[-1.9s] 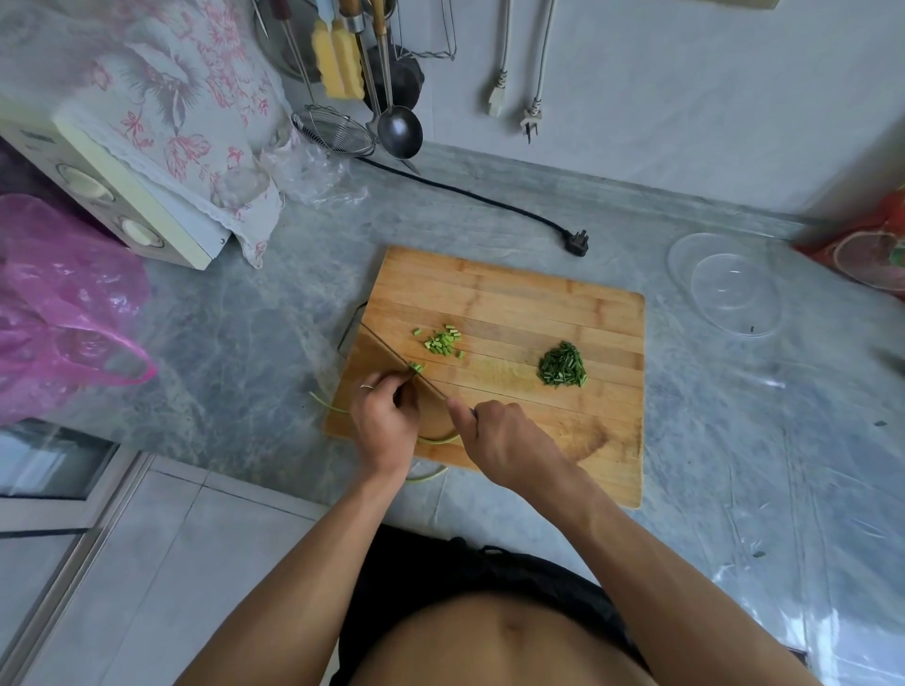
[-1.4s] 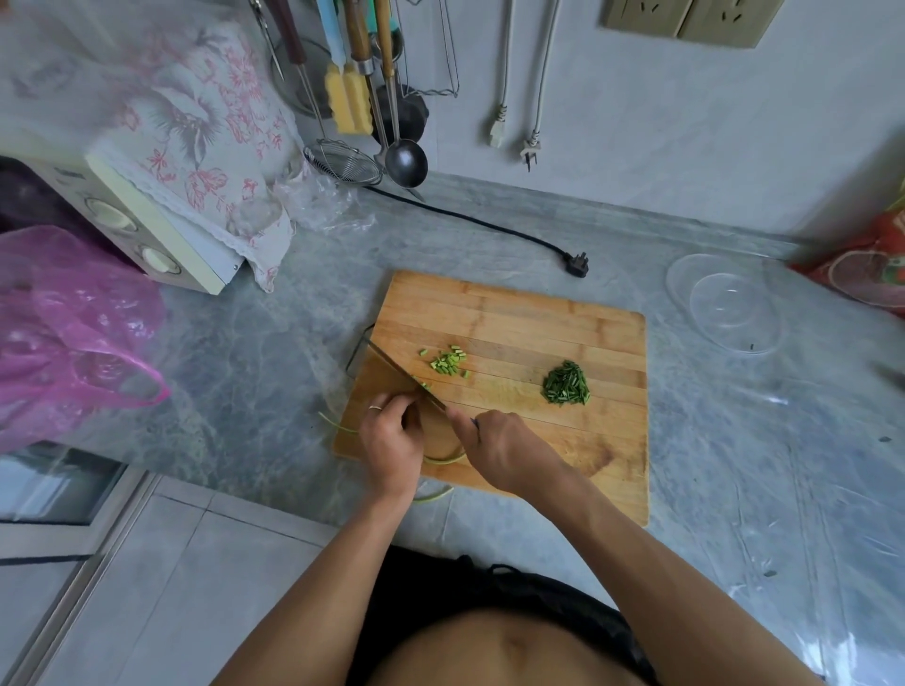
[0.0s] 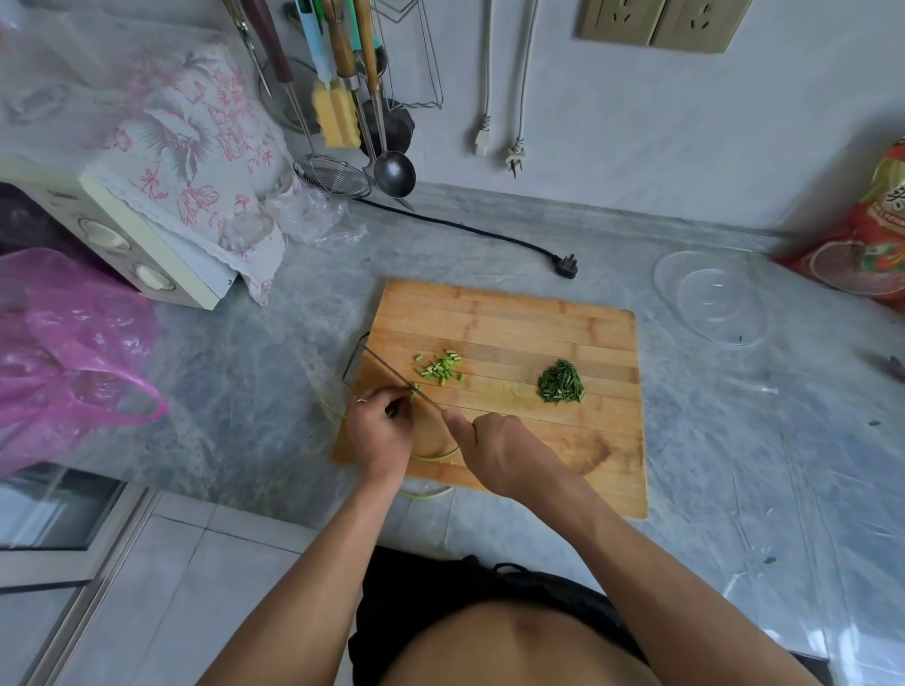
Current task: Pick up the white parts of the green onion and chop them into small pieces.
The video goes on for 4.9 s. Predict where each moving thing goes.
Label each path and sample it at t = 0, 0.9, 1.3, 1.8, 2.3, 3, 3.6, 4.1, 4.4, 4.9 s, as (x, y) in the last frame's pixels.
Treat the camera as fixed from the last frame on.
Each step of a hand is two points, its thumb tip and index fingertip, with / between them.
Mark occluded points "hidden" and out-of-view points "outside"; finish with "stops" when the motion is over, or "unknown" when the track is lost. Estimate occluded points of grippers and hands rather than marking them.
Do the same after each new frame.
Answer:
kitchen cleaver: (410, 383) (400, 381) (405, 367) (417, 377) (416, 380) (395, 384) (391, 383) (396, 378) stops
bunch of green onion stalks: (396, 436) (394, 436) (391, 438) (393, 438) (383, 440) (380, 436) (377, 432) (372, 422) stops
left hand: (406, 399)/(413, 393) (406, 403)/(408, 400) (400, 404)/(408, 399) (403, 403)/(404, 398) (391, 414)/(403, 401) (394, 406)/(401, 400) (389, 409)/(401, 399) (389, 396)/(399, 389) (385, 399)/(396, 393) (383, 398)/(393, 397)
right hand: (485, 416)/(467, 362) (444, 397)/(477, 347) (466, 377)/(451, 389) (448, 397)/(481, 440) (447, 401)/(471, 444) (431, 419)/(451, 469) (424, 425)/(454, 475) (434, 453)/(435, 441) (455, 455)/(443, 402) (457, 425)/(443, 400)

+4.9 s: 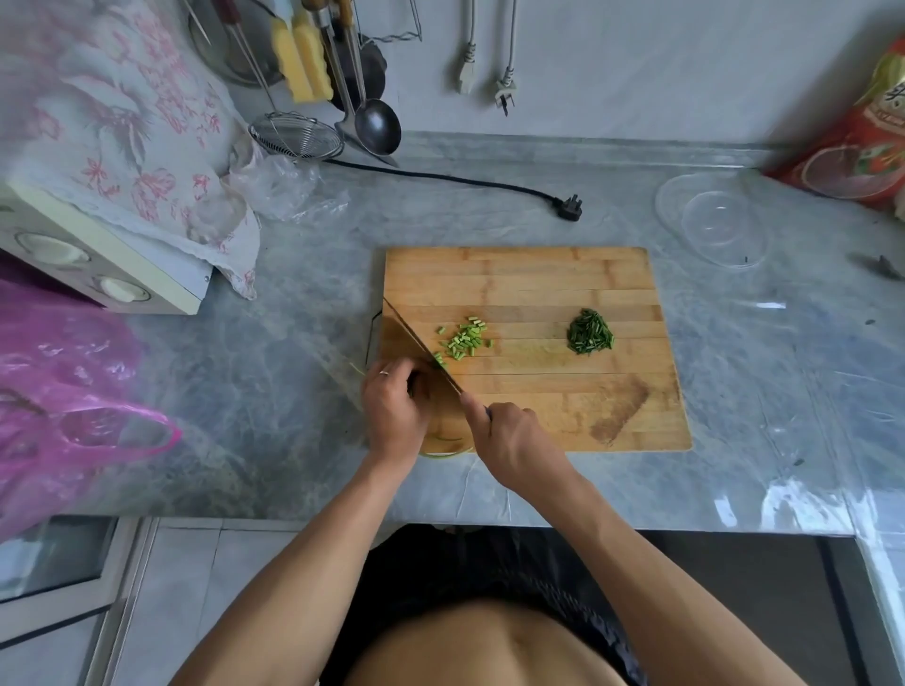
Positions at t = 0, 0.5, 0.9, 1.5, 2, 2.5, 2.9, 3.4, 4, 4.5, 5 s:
kitchen cleaver: (430, 354) (456, 343) (443, 357) (428, 358) (424, 357) (446, 344) (440, 362) (434, 372) (427, 366) (424, 363) (456, 334)
left hand: (418, 380)/(428, 377) (428, 374)/(427, 372) (419, 379)/(428, 366) (415, 377)/(429, 368) (421, 381)/(428, 377) (414, 379)/(426, 375) (419, 382)/(426, 375) (415, 375)/(421, 368) (411, 376)/(420, 371) (411, 380)/(415, 382) (391, 357)/(404, 346)
right hand: (507, 397)/(485, 372) (479, 372)/(504, 420) (478, 389)/(513, 438) (506, 418)/(481, 382) (499, 399)/(472, 388) (469, 370)/(490, 417) (471, 391)/(491, 444) (471, 403)/(499, 454) (495, 385)/(544, 353) (491, 390)/(481, 362) (482, 359)/(493, 415)

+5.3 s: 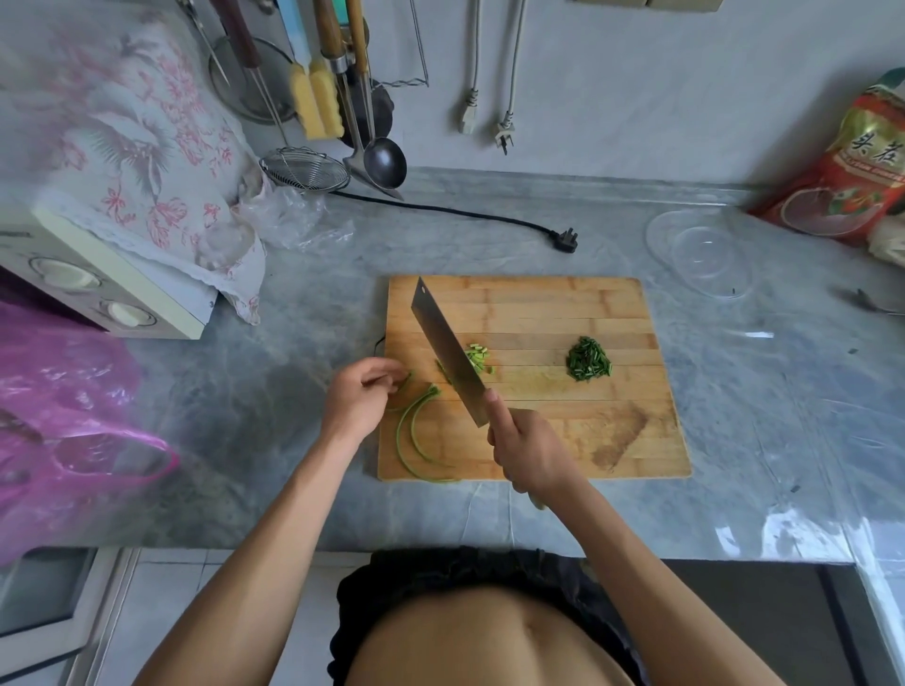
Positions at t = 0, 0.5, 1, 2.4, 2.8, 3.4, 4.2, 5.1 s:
kitchen cleaver: (458, 365) (460, 368) (447, 356) (450, 384) (447, 384) (449, 390) (453, 380) (438, 388)
thin green onion scrap: (402, 380) (405, 379) (370, 372) (322, 394) stops
left hand: (384, 380)/(403, 366) (400, 376)/(406, 370) (368, 369)/(370, 369) (419, 410)/(422, 395) (423, 408)/(422, 397) (413, 412)/(412, 407) (415, 405)/(416, 400) (425, 403)/(423, 401)
right hand: (485, 388)/(496, 447) (488, 396)/(498, 452) (477, 385)/(493, 442) (485, 414)/(504, 461) (478, 421)/(503, 467) (480, 407)/(499, 462) (485, 388)/(493, 446) (468, 410)/(489, 459)

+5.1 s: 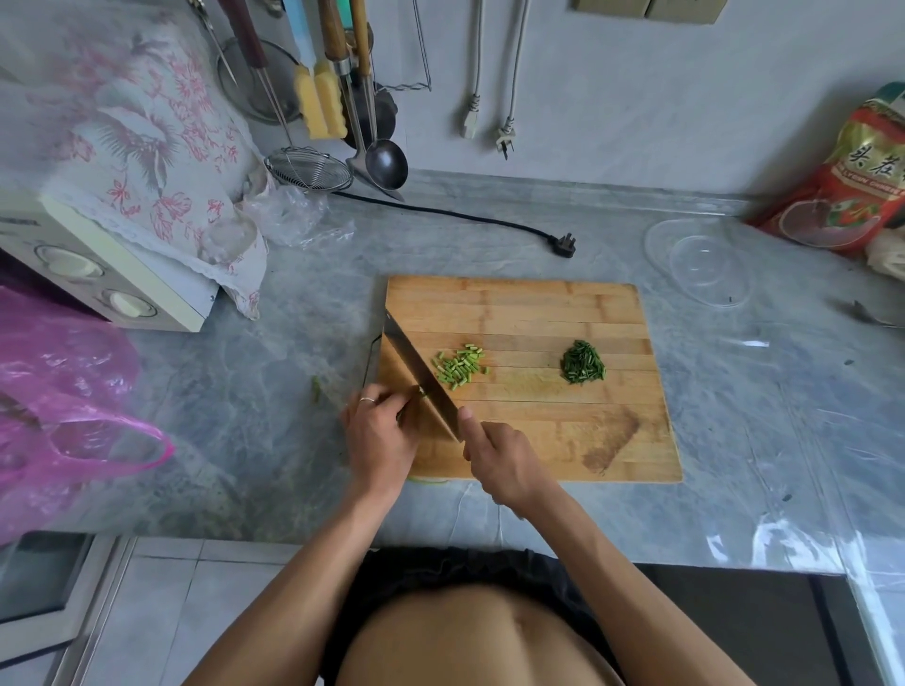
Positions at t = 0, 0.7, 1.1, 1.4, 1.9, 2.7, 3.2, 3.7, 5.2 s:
kitchen cleaver: (430, 385) (434, 382) (430, 377) (426, 375) (429, 377) (423, 377) (433, 378) (433, 366) (419, 385)
right hand: (458, 407)/(479, 457) (465, 405)/(479, 455) (461, 399)/(477, 446) (470, 402)/(481, 447) (488, 405)/(517, 358) (447, 408)/(520, 416) (476, 392)/(467, 414) (460, 398)/(483, 448) (453, 418)/(475, 463)

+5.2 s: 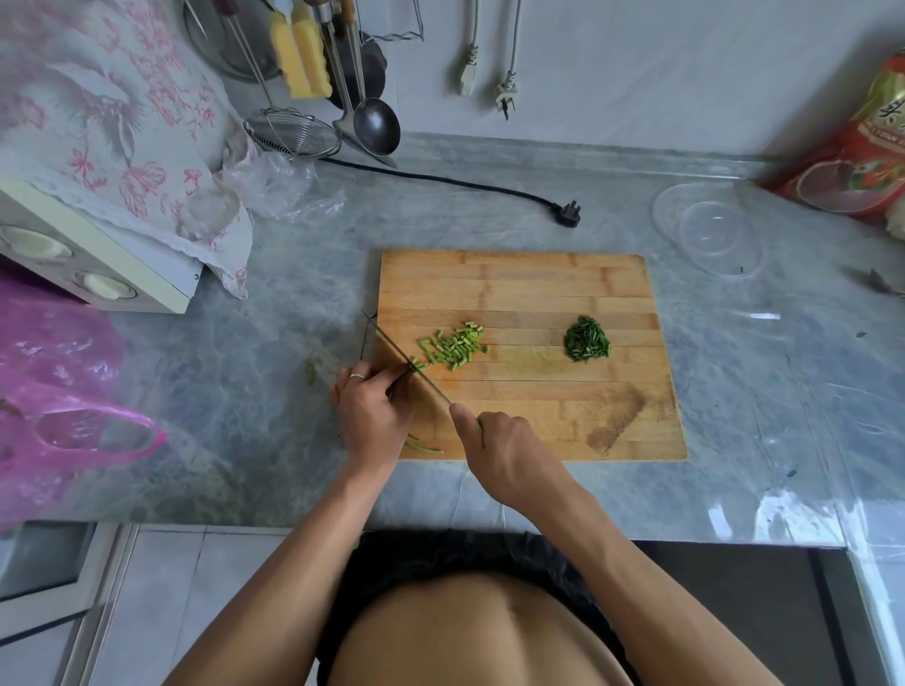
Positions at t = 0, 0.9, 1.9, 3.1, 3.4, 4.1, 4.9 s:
kitchen cleaver: (417, 369) (425, 348) (423, 365) (405, 371) (401, 367) (421, 355) (410, 380)
left hand: (405, 378)/(407, 366) (400, 385)/(401, 375) (403, 383)/(402, 373) (401, 380)/(404, 374) (404, 382)/(405, 377) (403, 388)/(402, 384) (403, 382)/(403, 376)
right hand: (454, 403)/(477, 448) (452, 375)/(480, 428) (451, 392)/(470, 442) (465, 377)/(492, 350) (432, 393)/(455, 427) (445, 376)/(465, 429) (445, 413)/(465, 457)

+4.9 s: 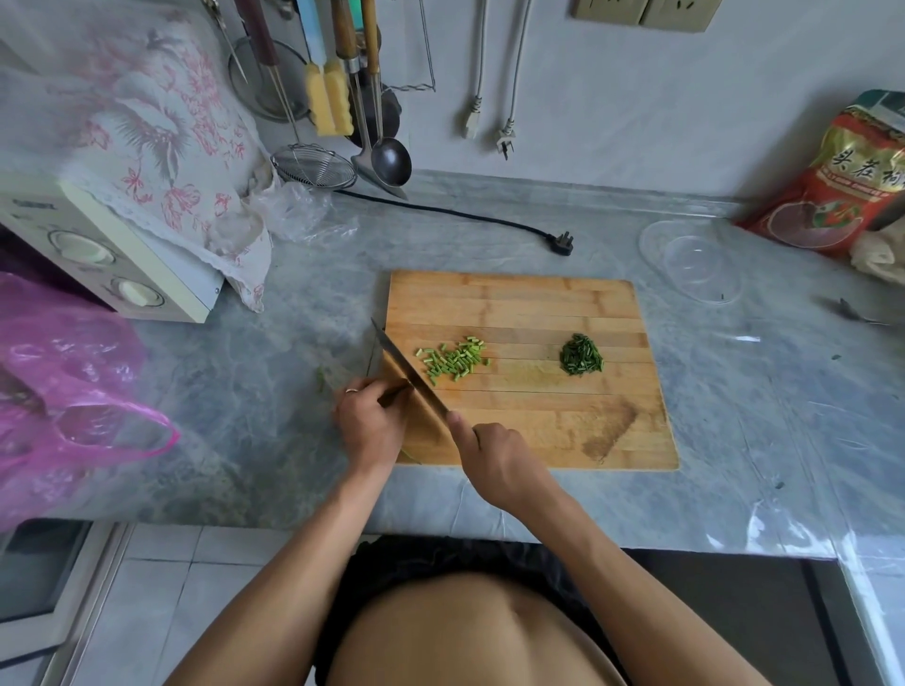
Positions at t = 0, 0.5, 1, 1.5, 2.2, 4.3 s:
kitchen cleaver: (417, 382) (410, 374) (407, 380) (414, 373) (418, 377) (432, 369)
right hand: (450, 412)/(467, 458) (446, 412)/(466, 453) (492, 406)/(465, 387) (438, 394)/(453, 441) (451, 413)/(484, 455) (456, 400)/(470, 447)

